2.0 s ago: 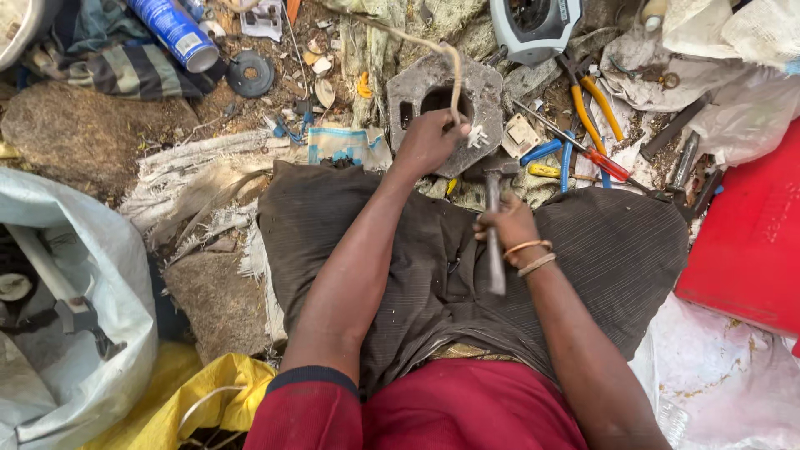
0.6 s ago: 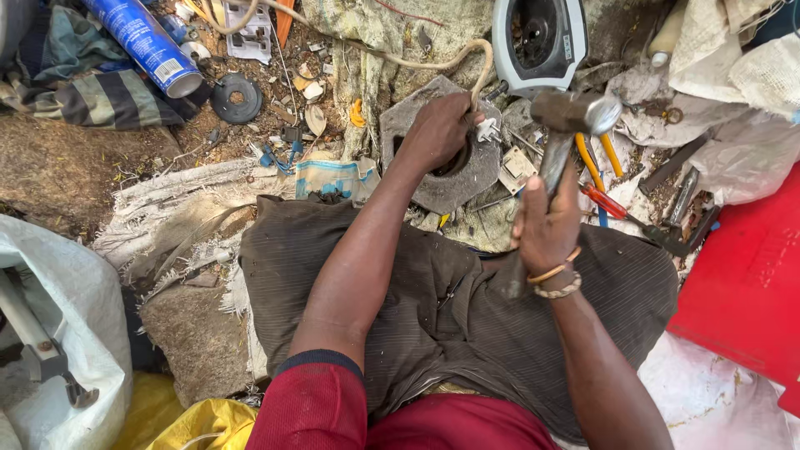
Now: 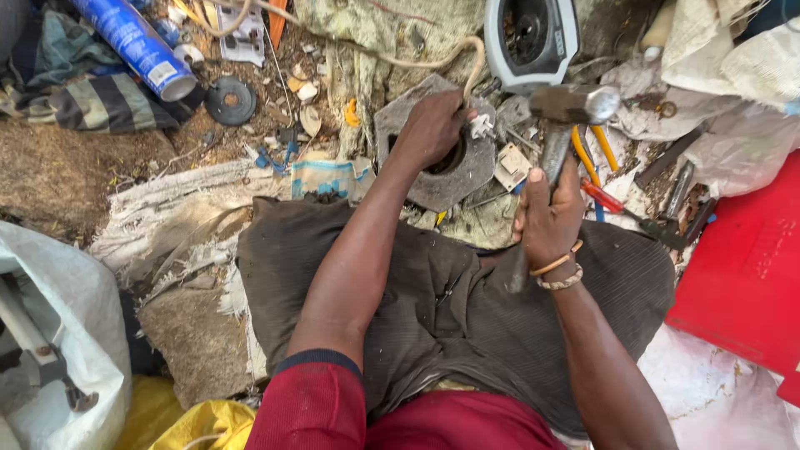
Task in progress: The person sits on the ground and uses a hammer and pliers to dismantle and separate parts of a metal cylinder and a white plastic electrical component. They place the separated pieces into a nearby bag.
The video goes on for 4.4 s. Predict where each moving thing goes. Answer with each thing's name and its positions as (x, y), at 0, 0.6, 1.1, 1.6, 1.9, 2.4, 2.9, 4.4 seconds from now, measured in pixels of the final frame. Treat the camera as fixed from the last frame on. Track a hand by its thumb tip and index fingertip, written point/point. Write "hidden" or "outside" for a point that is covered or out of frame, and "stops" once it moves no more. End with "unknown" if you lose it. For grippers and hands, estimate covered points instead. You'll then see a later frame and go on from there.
metal hammer: (555, 148) (532, 164) (506, 172) (508, 171) (546, 171) (519, 167) (541, 169) (466, 278)
beige cord with white plug: (472, 106) (471, 100) (472, 93) (474, 101) (475, 100) (473, 100) (470, 101) (452, 194)
left hand: (475, 111)/(456, 116) (474, 109)/(459, 116) (479, 107)/(461, 115) (480, 115)/(464, 122) (480, 112)/(457, 120) (480, 109)/(457, 116) (474, 110)/(454, 121) (468, 214)/(472, 190)
right hand: (527, 166)/(532, 150) (513, 176)/(515, 164) (492, 178)/(499, 158) (498, 183)/(516, 160) (519, 186)/(530, 169) (503, 181)/(511, 166) (520, 179)/(515, 174) (477, 208)/(477, 200)

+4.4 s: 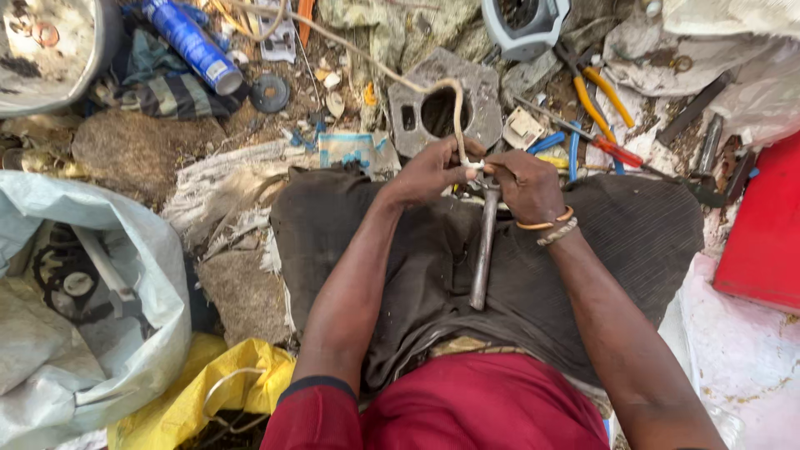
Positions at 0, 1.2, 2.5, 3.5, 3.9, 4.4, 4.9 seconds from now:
yellow-handled pliers: (591, 90) (591, 90) (585, 89) (484, 166) (487, 165) (464, 190) (514, 170)
beige cord with white plug: (465, 157) (478, 169) (422, 130) (438, 109) (437, 102) (440, 105) (435, 115)
left hand: (480, 173)/(484, 152) (483, 161)/(483, 171) (421, 117)/(435, 126) (427, 96)/(444, 117) (431, 97)/(448, 117) (428, 93)/(448, 110) (423, 90)/(443, 111)
right hand: (490, 168)/(489, 161) (494, 167)/(496, 169) (579, 116)/(613, 89) (480, 181)/(490, 149) (487, 184)/(498, 152) (471, 200)/(455, 196) (511, 191)/(521, 157)

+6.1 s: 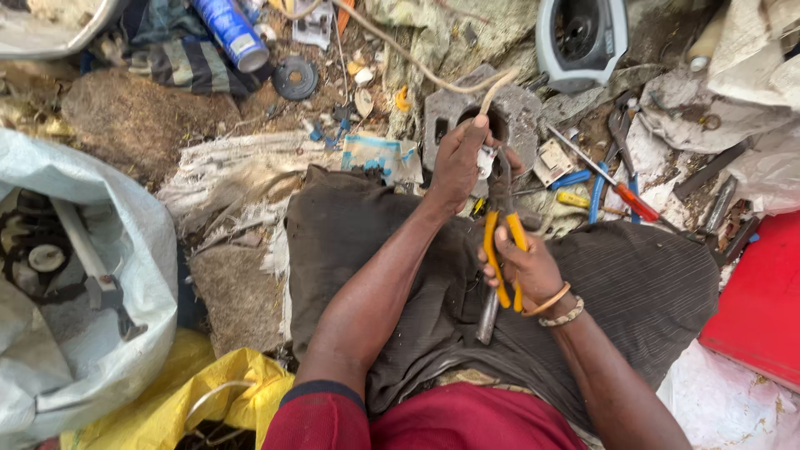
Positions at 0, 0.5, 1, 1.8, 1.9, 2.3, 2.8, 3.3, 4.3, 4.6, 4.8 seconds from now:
yellow-handled pliers: (502, 222) (510, 215) (513, 244) (535, 226) (520, 237) (525, 224) (522, 232) (550, 184) (523, 224) (526, 217) (516, 228)
beige cord with white plug: (484, 138) (477, 121) (490, 136) (480, 147) (479, 149) (488, 150) (491, 155) (497, 168) (493, 157) (494, 145) (474, 153)
left hand: (479, 121)/(488, 142) (482, 119)/(488, 150) (490, 128)/(497, 159) (471, 120)/(498, 143) (470, 120)/(500, 141) (487, 127)/(512, 146) (490, 133)/(517, 152) (494, 143)/(508, 176) (491, 131)/(522, 139) (494, 134)/(524, 142) (488, 135)/(510, 153)
right hand: (501, 230)/(481, 226) (499, 228)/(506, 209) (521, 244)/(494, 257) (529, 244)/(535, 223) (516, 250)/(511, 234) (524, 240)/(511, 234) (529, 240)/(513, 223) (528, 188)/(535, 175) (519, 240)/(532, 210) (521, 234)/(533, 202) (502, 240)/(520, 223)

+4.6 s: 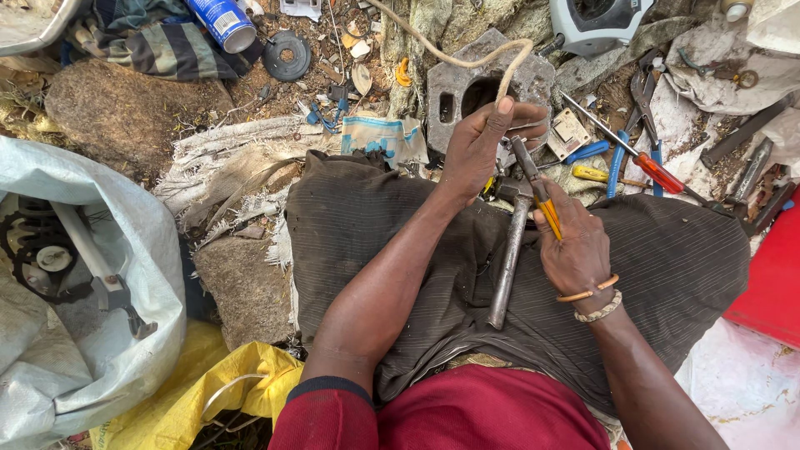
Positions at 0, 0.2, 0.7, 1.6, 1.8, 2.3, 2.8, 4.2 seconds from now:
yellow-handled pliers: (540, 195) (529, 206) (522, 226) (537, 230) (556, 225) (556, 225) (534, 221) (548, 205)
beige cord with white plug: (504, 119) (482, 128) (494, 144) (488, 129) (483, 140) (473, 140) (487, 128) (503, 112)
left hand: (504, 108)/(537, 114) (498, 109)/(522, 126) (513, 125)/(526, 153) (514, 129)/(511, 125) (475, 146)/(474, 138) (477, 155)/(465, 131) (491, 96)/(509, 128) (513, 120)/(493, 160)
right hand: (534, 213)/(548, 178) (515, 220)/(533, 201) (511, 236)/(488, 248) (536, 234)/(513, 223) (551, 230)/(527, 220) (555, 227)/(529, 219) (532, 232)/(524, 212) (548, 214)/(563, 170)

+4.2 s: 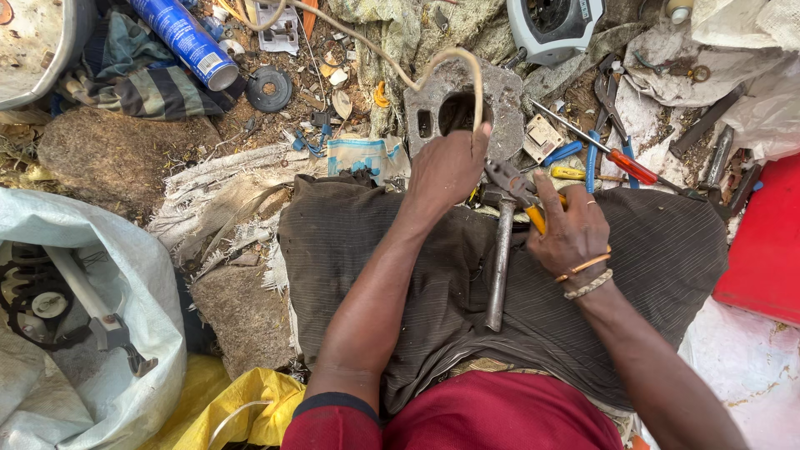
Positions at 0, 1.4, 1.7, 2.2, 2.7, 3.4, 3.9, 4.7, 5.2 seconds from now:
yellow-handled pliers: (531, 206) (542, 194) (542, 190) (529, 210) (514, 234) (543, 195) (510, 215) (547, 186) (520, 204)
beige cord with white plug: (479, 122) (491, 146) (497, 149) (501, 154) (499, 165) (491, 153) (493, 160) (496, 125) (494, 143)
left hand: (488, 129)/(474, 169) (473, 134)/(485, 162) (477, 135)/(477, 175) (479, 142)/(489, 168) (487, 146)/(491, 164) (470, 134)/(492, 152) (480, 131)/(499, 150) (480, 124)/(500, 112) (482, 126)/(500, 133)
right hand: (533, 215)/(541, 171) (547, 200)/(543, 161) (551, 195)/(543, 158) (517, 222)/(516, 231) (510, 239)/(496, 248) (539, 206)/(541, 168) (493, 217)/(499, 209) (548, 199)/(548, 155) (506, 215)/(522, 205)

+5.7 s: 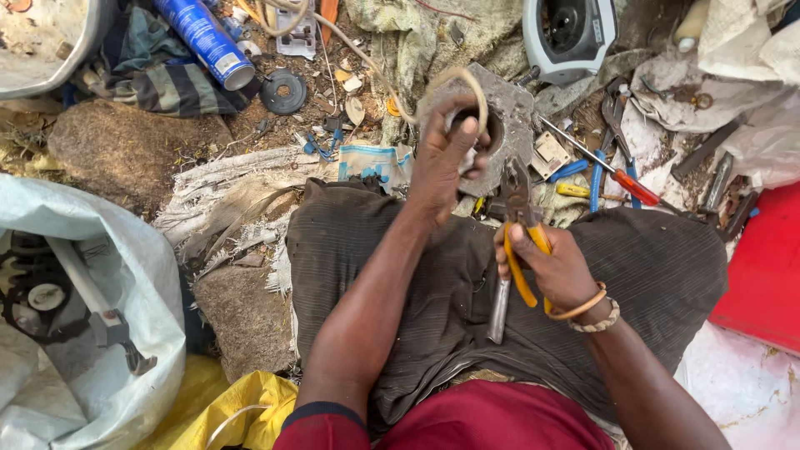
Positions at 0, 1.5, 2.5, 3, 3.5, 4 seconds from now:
metal hammer: (502, 290) (502, 290) (508, 258) (539, 237) (515, 107) (513, 113)
yellow-handled pliers: (522, 228) (580, 213) (608, 134) stops
beige cord with white plug: (478, 140) (428, 118) (461, 82) stops
left hand: (477, 128)/(482, 112) (437, 129)/(442, 126) (465, 79)/(461, 71) (456, 75)/(452, 75) stops
right hand: (512, 230)/(497, 247) (551, 205)/(532, 206) (483, 274)/(518, 215) (528, 242)/(524, 218) (500, 124)/(520, 102) (495, 137)/(504, 119)

